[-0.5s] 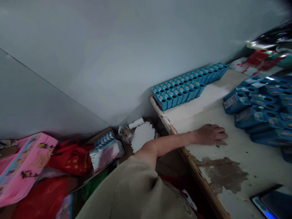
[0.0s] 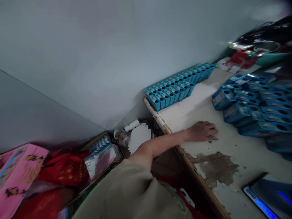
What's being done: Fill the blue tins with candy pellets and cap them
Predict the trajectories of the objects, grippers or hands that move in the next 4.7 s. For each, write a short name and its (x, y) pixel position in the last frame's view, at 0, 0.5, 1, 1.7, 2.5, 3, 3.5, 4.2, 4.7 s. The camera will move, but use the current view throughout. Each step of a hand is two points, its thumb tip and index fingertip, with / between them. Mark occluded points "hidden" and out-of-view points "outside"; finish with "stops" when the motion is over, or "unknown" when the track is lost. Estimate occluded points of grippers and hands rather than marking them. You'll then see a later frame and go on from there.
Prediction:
left hand: (218, 139)/(215, 134) (212, 131)/(213, 129) (215, 127)/(217, 124) (217, 128)/(217, 124) outside outside outside outside outside

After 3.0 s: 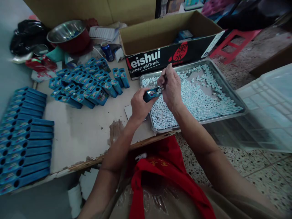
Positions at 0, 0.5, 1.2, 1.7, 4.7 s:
blue candy tin: (152, 94) (131, 106) (133, 109) (133, 109) (94, 106)
handful of candy pellets: (163, 85) (174, 98) hidden hidden hidden
left hand: (156, 97)/(151, 90) (134, 108)/(128, 103) (123, 103)/(118, 101) (132, 105)/(127, 102) (90, 110)/(96, 102)
right hand: (165, 58)/(160, 72) (172, 91)/(175, 93) (161, 101)/(160, 99) (164, 103)/(164, 102) (132, 102)/(131, 107)

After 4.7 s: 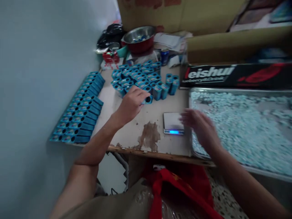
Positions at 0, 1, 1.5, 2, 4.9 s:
blue candy tin: (146, 99) (164, 109) (89, 76) hidden hidden
bunch of blue tins: (138, 79) (138, 79) (138, 79) (138, 79) (143, 91)
left hand: (141, 101)/(149, 96) (161, 111)/(166, 106) (93, 75)/(90, 72) (106, 90)/(102, 93) (111, 70)/(121, 77)
right hand: (186, 109)/(179, 112) (167, 112)/(169, 108) unknown

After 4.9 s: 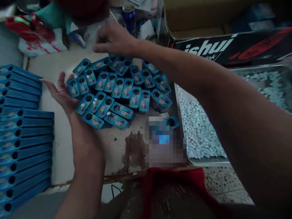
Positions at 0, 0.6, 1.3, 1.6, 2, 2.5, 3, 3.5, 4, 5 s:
blue candy tin: (165, 125) (165, 125) (165, 125) (165, 125) (171, 121) (211, 118) (211, 116) (165, 128) (169, 132) (163, 121)
blue candy tin: (161, 101) (161, 95) (168, 104) stops
bunch of blue tins: (114, 90) (120, 96) stops
handful of candy pellets: hidden hidden hidden hidden (236, 120) (264, 127) (244, 103) hidden hidden hidden
handful of candy pellets: hidden hidden hidden hidden hidden hidden hidden hidden (236, 127) (212, 131)
left hand: (33, 67)/(67, 74) (85, 123)/(77, 123) (141, 144)/(139, 139) (156, 133)/(144, 119) (167, 122)/(163, 112) (201, 120)/(207, 110) (204, 121)/(196, 107) (165, 128)/(154, 113) (143, 146)/(133, 135) (165, 127)/(155, 114)

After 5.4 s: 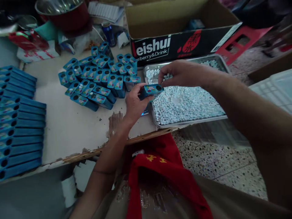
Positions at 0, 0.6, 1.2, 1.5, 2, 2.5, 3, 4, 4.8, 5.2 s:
blue candy tin: (152, 91) (157, 91) (160, 91) (152, 92) (134, 98) stops
handful of candy pellets: hidden hidden hidden hidden hidden hidden (175, 103) (145, 88) (145, 87) hidden
left hand: (155, 96)/(148, 87) (161, 97)/(155, 87) (162, 97)/(155, 88) (154, 97)/(146, 88) (131, 105)/(120, 94) (114, 108)/(107, 104) (123, 107)/(113, 99) (124, 112)/(114, 100) (123, 114)/(117, 106) (122, 115)/(116, 107)
right hand: (158, 89)/(161, 85) (161, 94)/(164, 84) (179, 81)/(182, 75) (182, 91)/(181, 82) (165, 100)/(164, 94) (168, 100)/(168, 99) (168, 101)/(169, 99) (138, 100)/(136, 94) (136, 98)/(139, 93) (154, 92)/(153, 88)

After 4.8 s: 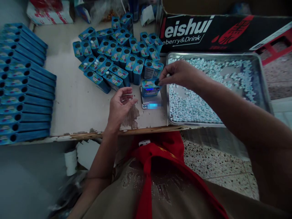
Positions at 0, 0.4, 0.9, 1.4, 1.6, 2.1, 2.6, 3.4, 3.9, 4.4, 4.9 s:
left hand: (137, 100)/(131, 90) (135, 102)/(129, 92) (135, 101)/(130, 90) (133, 101)/(129, 91) (134, 101)/(130, 91) (138, 94)/(133, 85) (141, 92)/(137, 82) (133, 97)/(129, 87) (136, 94)/(132, 85) (135, 95)/(130, 85) (143, 90)/(142, 79)
right hand: (155, 86)/(159, 81) (174, 83)/(175, 78) (159, 85)/(162, 80) (155, 87)/(153, 81) (160, 80)/(157, 77) (180, 110)/(174, 104) (184, 95)/(190, 93) (155, 83)/(157, 80) (189, 90)/(194, 92) (164, 77)/(168, 80) (155, 75)/(161, 77)

